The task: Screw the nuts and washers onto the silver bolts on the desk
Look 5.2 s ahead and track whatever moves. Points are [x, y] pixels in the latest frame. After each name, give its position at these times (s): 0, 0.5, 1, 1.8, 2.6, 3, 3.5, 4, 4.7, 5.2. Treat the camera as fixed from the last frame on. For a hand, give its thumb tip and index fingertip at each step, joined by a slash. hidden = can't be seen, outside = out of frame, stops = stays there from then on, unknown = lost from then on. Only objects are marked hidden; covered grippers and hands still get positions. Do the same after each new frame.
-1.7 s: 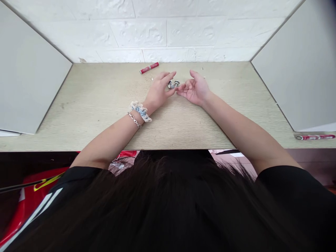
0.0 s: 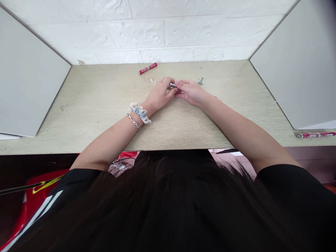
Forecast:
left hand: [178, 88]/[176, 85] [174, 87]/[178, 83] [174, 87]/[177, 84] [174, 87]/[174, 87] [170, 90]/[173, 92] [170, 90]/[173, 92] [173, 89]/[175, 91] [174, 87]/[174, 89] [178, 81]/[178, 80] [177, 83]/[175, 84]
right hand: [172, 79]/[173, 86] [172, 83]/[174, 82] [174, 74]/[175, 84] [172, 88]/[176, 84] [171, 93]/[174, 87] [171, 93]/[175, 86] [170, 87]/[173, 86] [168, 87]/[172, 86] [175, 72]/[171, 92] [170, 80]/[173, 88]

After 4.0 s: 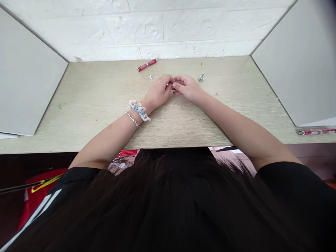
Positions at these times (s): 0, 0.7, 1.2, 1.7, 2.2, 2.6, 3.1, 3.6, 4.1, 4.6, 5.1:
left hand: [173, 84]/[173, 86] [177, 78]/[178, 76] [177, 80]/[175, 81] [173, 84]/[174, 85] [174, 84]/[174, 86] [175, 84]/[177, 85] [173, 82]/[176, 84] [174, 80]/[176, 84] [176, 83]/[180, 85] [175, 81]/[177, 83] [177, 84]/[181, 87]
right hand: [168, 84]/[171, 83] [175, 68]/[171, 89] [170, 77]/[173, 85] [169, 88]/[174, 83] [169, 80]/[173, 76] [176, 66]/[173, 86] [170, 72]/[175, 85] [171, 72]/[172, 83] [174, 68]/[175, 88] [174, 67]/[173, 83] [181, 63]/[172, 87]

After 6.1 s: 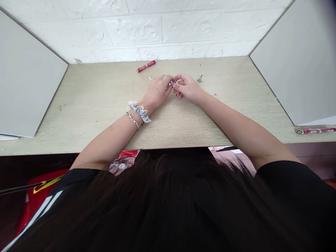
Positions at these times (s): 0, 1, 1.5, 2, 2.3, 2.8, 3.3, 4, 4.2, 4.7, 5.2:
right hand: [168, 82]/[173, 82] [174, 68]/[173, 90] [170, 73]/[174, 89] [168, 80]/[174, 86] [168, 86]/[171, 83] [169, 80]/[174, 90] [172, 76]/[173, 88] [171, 76]/[174, 91] [169, 83]/[173, 90] [170, 78]/[174, 90] [172, 74]/[173, 88]

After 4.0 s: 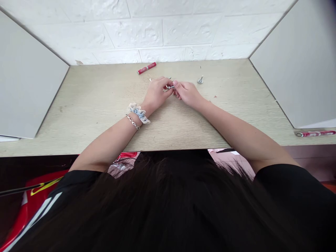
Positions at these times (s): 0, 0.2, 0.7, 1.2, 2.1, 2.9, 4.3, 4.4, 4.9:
right hand: [171, 79]/[174, 93] [169, 85]/[173, 92] [170, 80]/[174, 92] [173, 77]/[173, 90] [170, 80]/[175, 94] [169, 83]/[173, 93] [168, 85]/[170, 86] [170, 80]/[172, 88] [171, 91]/[171, 89]

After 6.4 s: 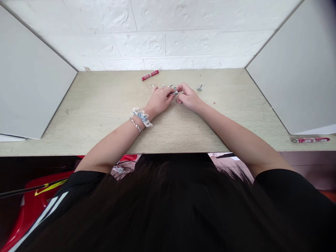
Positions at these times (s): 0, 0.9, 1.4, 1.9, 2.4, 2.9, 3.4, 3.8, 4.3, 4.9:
small silver nut: [176, 92] [176, 94] [176, 95] [174, 95] [174, 93] [174, 98] [174, 99] [175, 100] [175, 100] [172, 101]
right hand: [173, 91]/[176, 92] [172, 86]/[177, 97] [177, 92]/[177, 94] [173, 100]/[169, 96] [174, 99]/[169, 93] [176, 93]/[170, 92] [180, 94]/[173, 96] [179, 97]/[172, 99] [178, 97]/[173, 99] [176, 99]/[171, 96]

